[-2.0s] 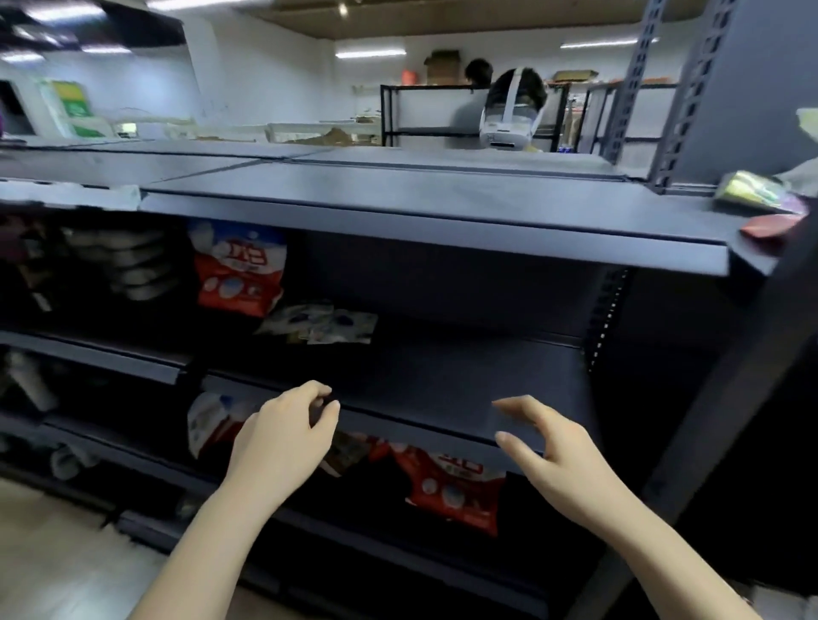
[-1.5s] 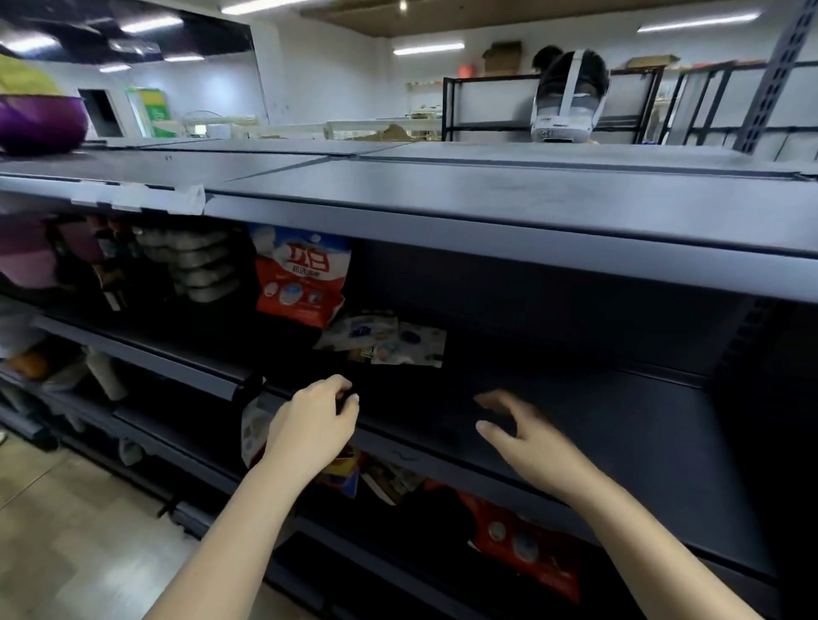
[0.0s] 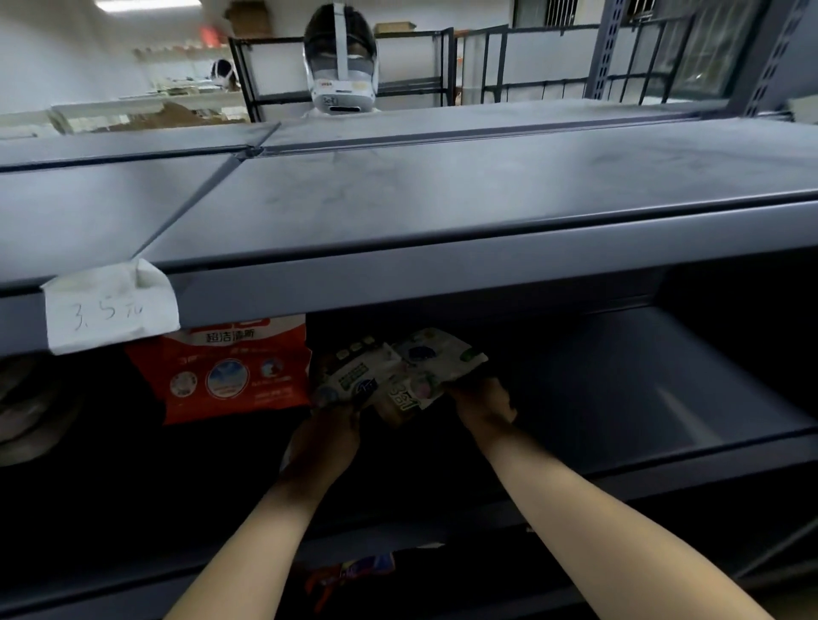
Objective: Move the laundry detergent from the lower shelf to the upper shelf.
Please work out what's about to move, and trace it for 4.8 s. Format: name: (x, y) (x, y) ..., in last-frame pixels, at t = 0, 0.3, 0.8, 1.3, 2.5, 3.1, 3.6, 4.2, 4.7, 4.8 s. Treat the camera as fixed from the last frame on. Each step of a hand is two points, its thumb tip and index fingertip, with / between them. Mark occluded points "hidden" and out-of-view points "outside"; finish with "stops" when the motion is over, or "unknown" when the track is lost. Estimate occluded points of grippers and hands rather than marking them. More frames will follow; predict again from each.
white and green detergent pouch: (355, 377) (398, 358) (575, 378) outside outside outside outside outside outside outside
white and green detergent pouch: (432, 366) (472, 355) (730, 371) outside outside outside outside outside hidden hidden
left hand: (353, 407)/(348, 402) (376, 402)/(373, 412) (520, 379)/(505, 391) outside outside outside outside outside outside outside
right hand: (446, 378)/(463, 384) (512, 350)/(502, 343) outside/(815, 387) outside outside outside outside outside outside outside

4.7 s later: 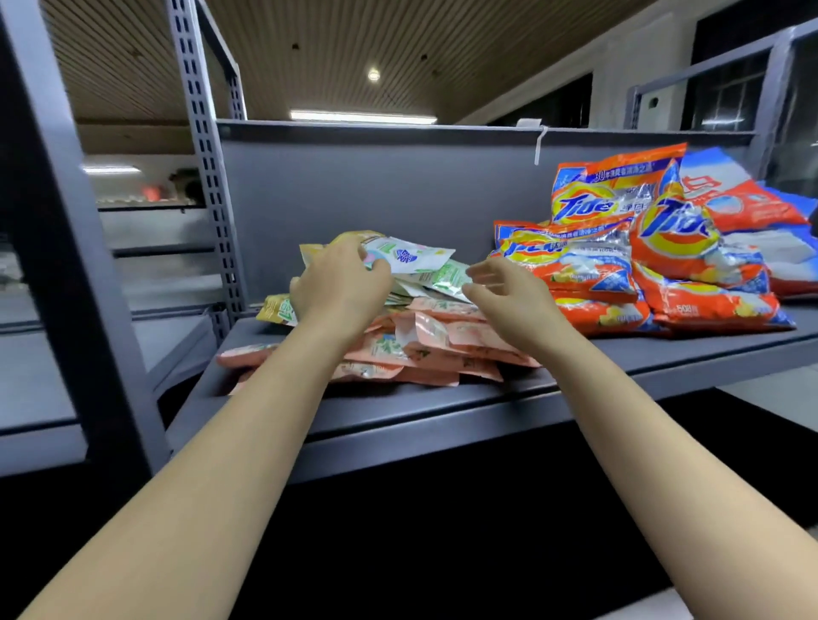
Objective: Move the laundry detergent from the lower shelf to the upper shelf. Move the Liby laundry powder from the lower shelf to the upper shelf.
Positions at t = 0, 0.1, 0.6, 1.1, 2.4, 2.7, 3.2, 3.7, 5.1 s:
left hand: (372, 254)/(365, 251) (368, 268)/(363, 263) (327, 418)/(336, 410) outside outside outside outside outside outside
right hand: (465, 283)/(464, 269) (465, 295)/(464, 280) (494, 398)/(481, 376) (297, 609)/(284, 564) outside outside outside outside outside

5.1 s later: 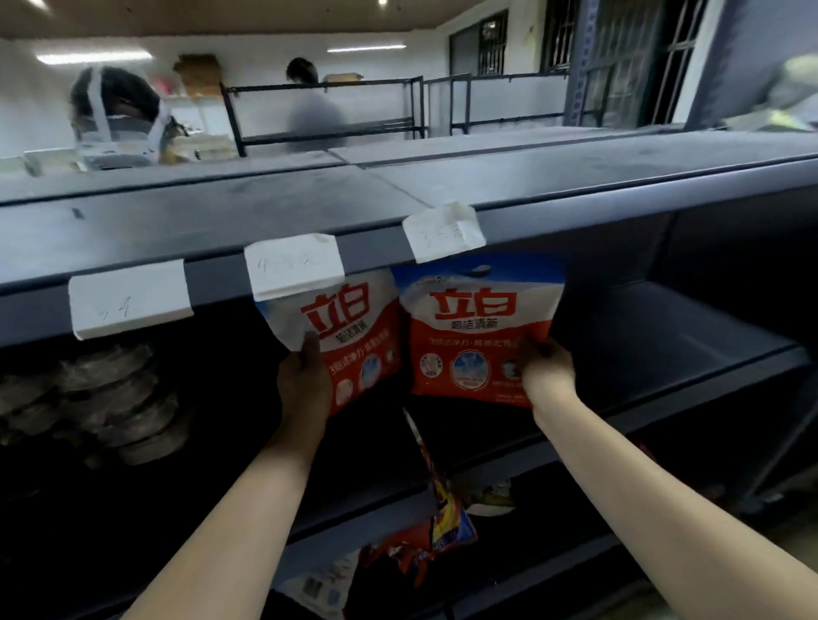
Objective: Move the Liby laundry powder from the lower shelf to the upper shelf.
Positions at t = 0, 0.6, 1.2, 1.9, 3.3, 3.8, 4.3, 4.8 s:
red and blue Liby powder bag: (478, 330) (758, 324) outside outside outside outside outside outside
red and blue Liby powder bag: (339, 339) (528, 338) outside outside outside outside outside outside
left hand: (309, 327)/(309, 332) (485, 336)/(495, 374) outside outside outside unknown
right hand: (524, 335)/(517, 336) outside outside outside outside outside outside outside

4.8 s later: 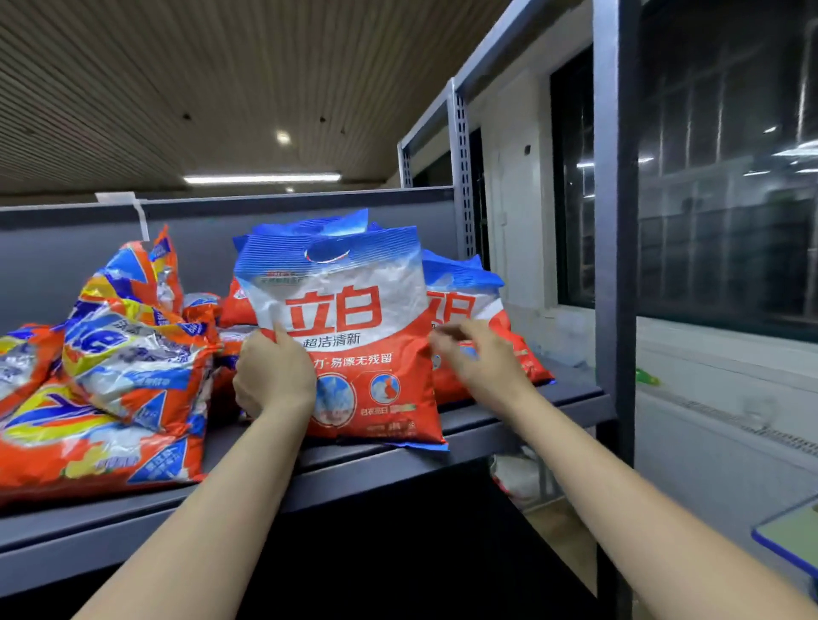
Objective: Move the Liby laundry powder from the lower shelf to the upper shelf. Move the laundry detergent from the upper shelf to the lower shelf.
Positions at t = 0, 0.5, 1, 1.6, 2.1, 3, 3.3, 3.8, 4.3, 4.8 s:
left hand: (267, 314)/(265, 341) (379, 369)/(343, 323) (342, 388)/(333, 339) (291, 427)/(292, 388) (198, 441)/(206, 403) outside outside outside outside outside
right hand: (420, 339)/(430, 333) (383, 384)/(409, 337) (404, 382)/(431, 343) (405, 392)/(429, 351) (345, 387)/(372, 348) outside outside outside outside outside

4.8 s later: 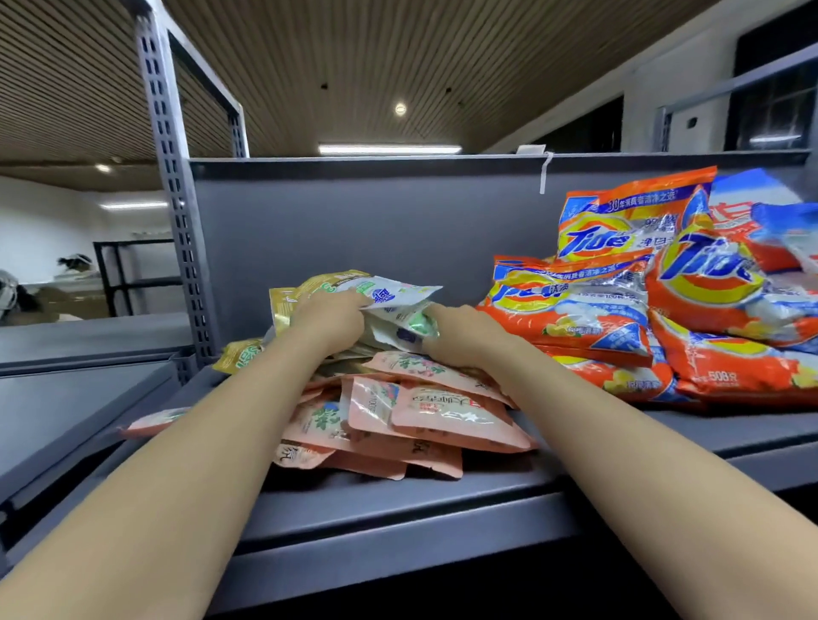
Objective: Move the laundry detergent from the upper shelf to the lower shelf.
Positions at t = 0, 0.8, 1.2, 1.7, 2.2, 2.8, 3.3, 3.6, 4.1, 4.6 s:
white and green detergent pouch: (374, 293) (304, 266) (212, 463) outside outside (242, 551) (290, 533) (290, 528) (286, 498) (286, 498)
white and green detergent pouch: (406, 322) (510, 234) (614, 369) (485, 607) (437, 596) (404, 582) (403, 583) (379, 554) (297, 548) (295, 531)
left hand: (347, 310)/(373, 294) (236, 234)/(269, 269) (98, 527)/(132, 543) outside outside (270, 553)/(265, 542) (332, 528)/(316, 522) (288, 541)/(284, 535) (272, 580)/(257, 562) (281, 566)/(254, 531)
right hand: (419, 337)/(428, 314) (557, 262)/(543, 286) (686, 420)/(722, 473) (582, 612)/outside (496, 612)/(492, 602) (444, 584)/(438, 575) (440, 568)/(440, 558) (416, 548)/(423, 549) (331, 556)/(340, 556) (318, 577)/(326, 538)

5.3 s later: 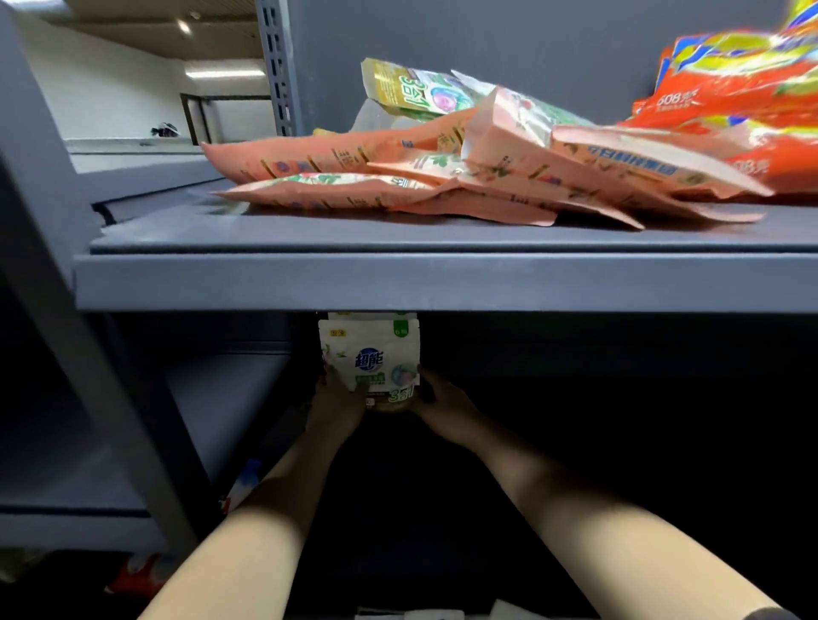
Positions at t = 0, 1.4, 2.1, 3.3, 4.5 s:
white and green detergent pouch: (371, 363) (427, 364) stops
white and green detergent pouch: (415, 89) (415, 89) (433, 89) (437, 120) outside
white and green detergent pouch: (524, 105) (524, 105) (516, 111) (551, 23) outside
left hand: (368, 378)/(335, 363) (627, 10)/(533, 52) (442, 63)/(430, 54) (416, 68)/(371, 70) outside
right hand: (400, 402)/(410, 369) (780, 51)/(697, 71) (569, 117)/(565, 107) outside outside

